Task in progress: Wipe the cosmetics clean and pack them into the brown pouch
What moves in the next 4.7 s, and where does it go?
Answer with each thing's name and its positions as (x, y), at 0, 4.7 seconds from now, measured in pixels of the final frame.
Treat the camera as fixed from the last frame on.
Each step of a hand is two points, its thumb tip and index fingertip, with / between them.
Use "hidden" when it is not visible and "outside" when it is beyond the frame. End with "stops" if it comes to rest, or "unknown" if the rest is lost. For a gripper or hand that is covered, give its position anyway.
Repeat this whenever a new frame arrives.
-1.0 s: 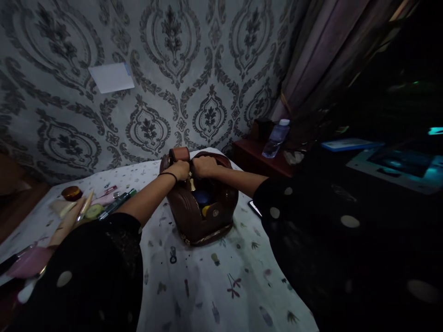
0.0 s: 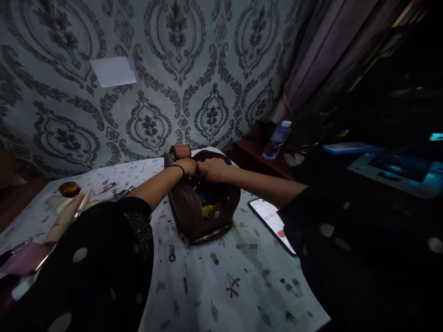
right hand: (203, 178)/(198, 168) (213, 181)/(203, 171)

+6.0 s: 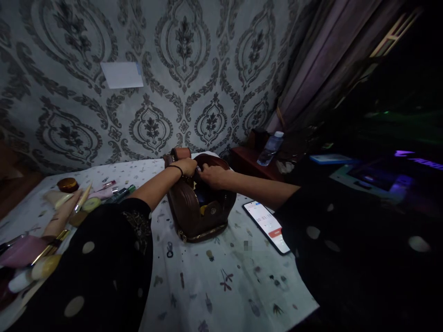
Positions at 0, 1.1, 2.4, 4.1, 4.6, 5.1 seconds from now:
right hand: (208, 181)/(198, 174) (209, 184)/(201, 177) (212, 184)/(197, 173) (196, 177)/(196, 168) unknown

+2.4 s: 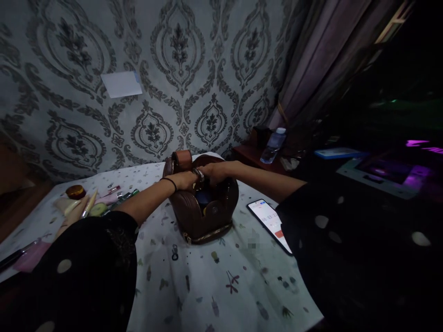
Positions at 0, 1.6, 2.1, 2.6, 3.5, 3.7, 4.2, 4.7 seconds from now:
left hand: (192, 193)/(196, 185) (189, 181)/(192, 177) (188, 180)/(192, 177) (187, 182)/(190, 178) (189, 180)/(195, 173) (189, 180)/(195, 173) (189, 182)/(195, 172) (191, 176)/(194, 176)
right hand: (213, 185)/(199, 175) (198, 179)/(198, 170) unknown

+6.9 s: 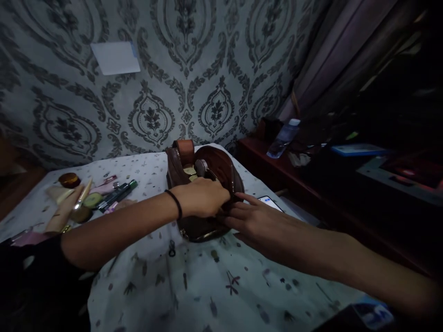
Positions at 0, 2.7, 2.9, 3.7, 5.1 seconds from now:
left hand: (218, 205)/(217, 205) outside unknown
right hand: (239, 227)/(224, 234) outside outside (118, 266)/(127, 266) (116, 268)/(127, 271)

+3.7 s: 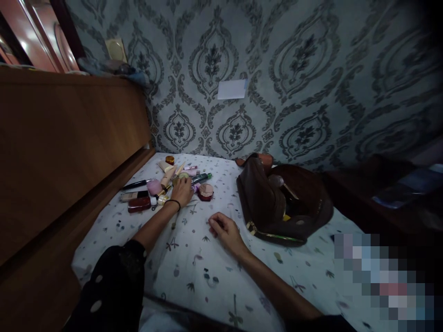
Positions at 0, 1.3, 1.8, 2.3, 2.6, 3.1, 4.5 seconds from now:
amber jar with gold lid: (170, 160) (170, 160) (170, 160) (170, 160) (170, 160) (170, 160) (186, 180)
left hand: (192, 189)/(191, 182) (180, 171)/(175, 167) (177, 174)/(173, 167) (173, 181)/(169, 169) (173, 176)/(166, 167) (168, 162)/(165, 159) (192, 184)/(193, 175)

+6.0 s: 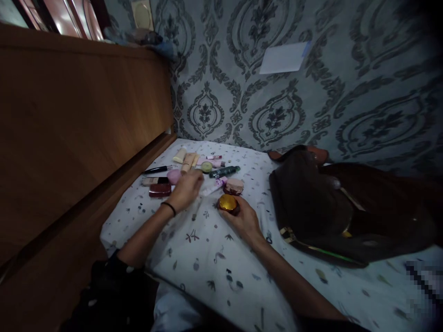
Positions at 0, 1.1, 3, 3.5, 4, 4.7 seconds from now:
left hand: (201, 181)/(203, 185) (296, 218)/(315, 208) unknown
right hand: (220, 209)/(226, 197) (353, 233)/(340, 217) (240, 194)/(235, 196) (247, 182)/(242, 185) (249, 177)/(244, 179) (219, 165)/(220, 160)

